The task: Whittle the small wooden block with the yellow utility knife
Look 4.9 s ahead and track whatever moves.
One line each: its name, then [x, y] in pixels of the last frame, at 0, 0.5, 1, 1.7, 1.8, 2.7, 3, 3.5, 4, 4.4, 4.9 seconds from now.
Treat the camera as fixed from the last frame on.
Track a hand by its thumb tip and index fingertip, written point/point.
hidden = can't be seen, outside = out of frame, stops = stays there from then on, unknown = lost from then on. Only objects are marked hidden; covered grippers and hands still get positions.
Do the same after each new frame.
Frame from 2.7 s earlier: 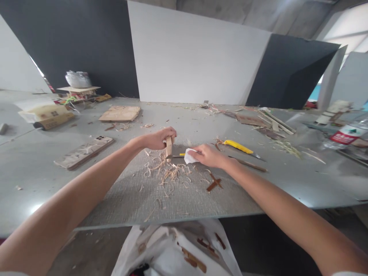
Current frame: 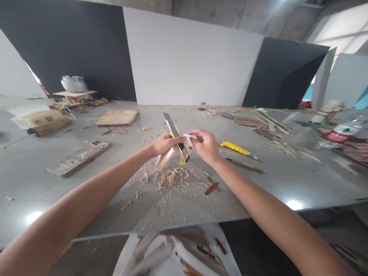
small wooden block: [166, 158] [169, 159] [171, 159] [165, 149] [164, 146] [166, 151] stops
yellow and black utility knife: [177, 139] [181, 139] [181, 138] [196, 131] [192, 143] [181, 159] [182, 160] [181, 157] [181, 159] [181, 161] [180, 163]
crumpled white tissue: [190, 140] [190, 140] [190, 145] [203, 135] [200, 140] [190, 157] [191, 158] [190, 155] [189, 158] stops
left hand: [185, 139]/[183, 145] [189, 136]/[187, 147] [188, 137]/[184, 150] [172, 132]/[170, 136] [171, 133]/[166, 136] [173, 139]/[168, 142] [172, 137]/[168, 141] [169, 139]/[167, 143] stops
right hand: [188, 137]/[187, 135] [190, 136]/[188, 135] [189, 137]/[181, 146] [203, 126]/[194, 143] [197, 137]/[195, 153] [185, 158]/[195, 166] [187, 159]/[195, 167] [185, 158]/[193, 164] [185, 160]/[186, 165] [184, 160]/[197, 165] [185, 164]/[197, 169]

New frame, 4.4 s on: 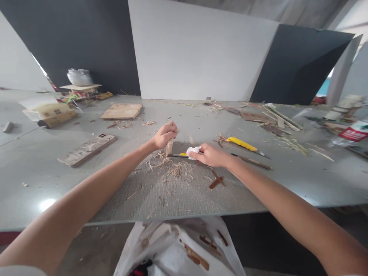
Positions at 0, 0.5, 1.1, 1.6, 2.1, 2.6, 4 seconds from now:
left hand: [175, 135]/[172, 138] [173, 133]/[172, 137] [173, 132]/[171, 136] [174, 133]/[172, 137] [172, 134]/[170, 136] [171, 133]/[169, 136] [178, 142]/[176, 145]
right hand: [188, 154]/[200, 159] [189, 158]/[200, 164] [187, 154]/[201, 157] [187, 152]/[197, 158] [188, 152]/[193, 157] [191, 154]/[191, 157] [188, 158]/[196, 161]

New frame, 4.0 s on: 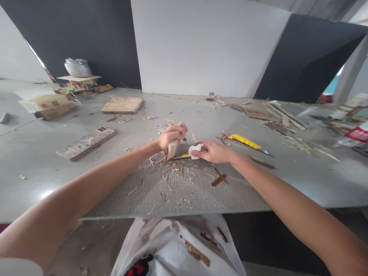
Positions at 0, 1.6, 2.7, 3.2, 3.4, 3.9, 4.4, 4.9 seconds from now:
small wooden block: [173, 148] [180, 133] [176, 139] stops
yellow and black utility knife: [187, 156] [204, 139] [202, 141] [201, 140] [199, 142] [197, 149] [197, 149] [200, 143]
crumpled white tissue: [195, 151] [215, 138] [212, 139] [211, 138] [209, 139] [205, 145] [206, 145] [209, 140]
left hand: [181, 138]/[179, 141] [175, 136]/[184, 130] [177, 125]/[177, 128] [178, 126]/[177, 128] [178, 126]/[177, 127] [176, 126]/[176, 128] [178, 124]/[178, 127] [179, 123]/[178, 126]
right hand: [191, 154]/[200, 158] [211, 136]/[211, 149] [209, 140]/[215, 150] [207, 141]/[217, 150] [205, 141]/[216, 150] [202, 148]/[210, 153] [202, 147]/[214, 152] [205, 142]/[214, 150]

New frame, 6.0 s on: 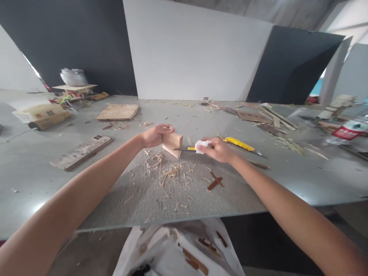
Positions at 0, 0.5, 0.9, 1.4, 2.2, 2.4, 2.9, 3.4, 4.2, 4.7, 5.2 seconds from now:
small wooden block: [173, 143] [172, 143] [169, 127] [169, 135] [171, 141] [169, 137] [166, 140] [171, 146] [166, 145] stops
yellow and black utility knife: [193, 149] [191, 154] [203, 141] [202, 123] [204, 126] [204, 126] [196, 142] [191, 153] [188, 146] [186, 146] [190, 143]
crumpled white tissue: [202, 146] [199, 150] [214, 136] [212, 121] [213, 125] [212, 125] [205, 137] [198, 147] [198, 144] [195, 143] [199, 141]
left hand: [173, 130]/[173, 133] [173, 129]/[172, 133] [166, 123]/[168, 121] [169, 129]/[172, 126] [166, 142]/[170, 137] [164, 132]/[167, 133] [167, 134]/[167, 133] [176, 142]/[174, 135] [176, 137]/[171, 133] stops
right hand: [198, 148]/[201, 152] [196, 152]/[201, 156] [211, 136]/[210, 145] [208, 122]/[206, 130] [208, 123]/[207, 131] [208, 124]/[206, 134] [201, 141]/[204, 149] [195, 150]/[204, 157] [193, 147]/[194, 150] [191, 146]/[192, 148] [194, 143]/[195, 146]

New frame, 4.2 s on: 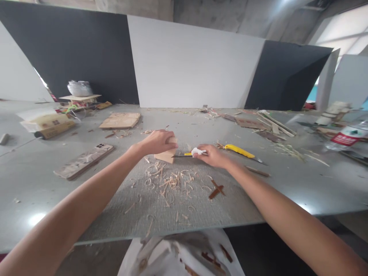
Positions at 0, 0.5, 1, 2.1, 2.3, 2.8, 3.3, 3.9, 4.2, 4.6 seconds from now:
crumpled white tissue: [198, 152] [195, 151] [200, 149] [194, 159] [193, 160] [195, 156] [194, 160] [193, 158] [198, 154] [197, 155]
right hand: [194, 155]/[195, 158] [192, 154]/[193, 156] [195, 152]/[196, 154] [199, 159]/[188, 156] [200, 159]/[186, 156] [201, 157]/[188, 153] [196, 159]/[186, 158] [197, 159]/[188, 158] [198, 156]/[193, 157] [198, 157]/[191, 155]

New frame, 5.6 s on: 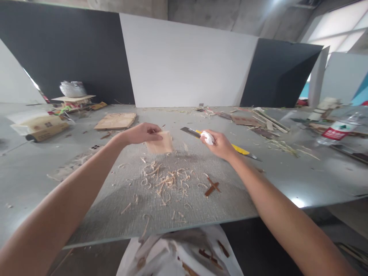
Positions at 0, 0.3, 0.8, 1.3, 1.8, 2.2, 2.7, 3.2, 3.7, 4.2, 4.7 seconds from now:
small wooden block: [160, 143] [165, 153] stops
yellow and black utility knife: [198, 134] [190, 146] [186, 155] [187, 146] [187, 152] [186, 152] [189, 146] [187, 148] [187, 147] [184, 154] [189, 145]
crumpled white tissue: [207, 137] [199, 147] [194, 156] [195, 148] [195, 148] [195, 152] [198, 145] [195, 147] [196, 145] [192, 151] [200, 146]
left hand: [161, 139]/[161, 139] [167, 148]/[170, 144] [164, 150]/[170, 143] [164, 149]/[169, 144] [164, 150]/[169, 142] [165, 151]/[169, 141] [164, 150]/[169, 142] [164, 149]/[169, 141] [164, 149]/[169, 139] [162, 149]/[168, 140] [163, 150]/[170, 143]
right hand: [202, 140]/[201, 141] [195, 150]/[197, 153] [195, 157]/[192, 159] [196, 150]/[192, 151] [193, 150]/[191, 151] [191, 155]/[194, 157] [193, 147]/[195, 152] [190, 151]/[195, 153] [192, 146]/[198, 151] [187, 152]/[195, 155] [194, 145]/[199, 150]

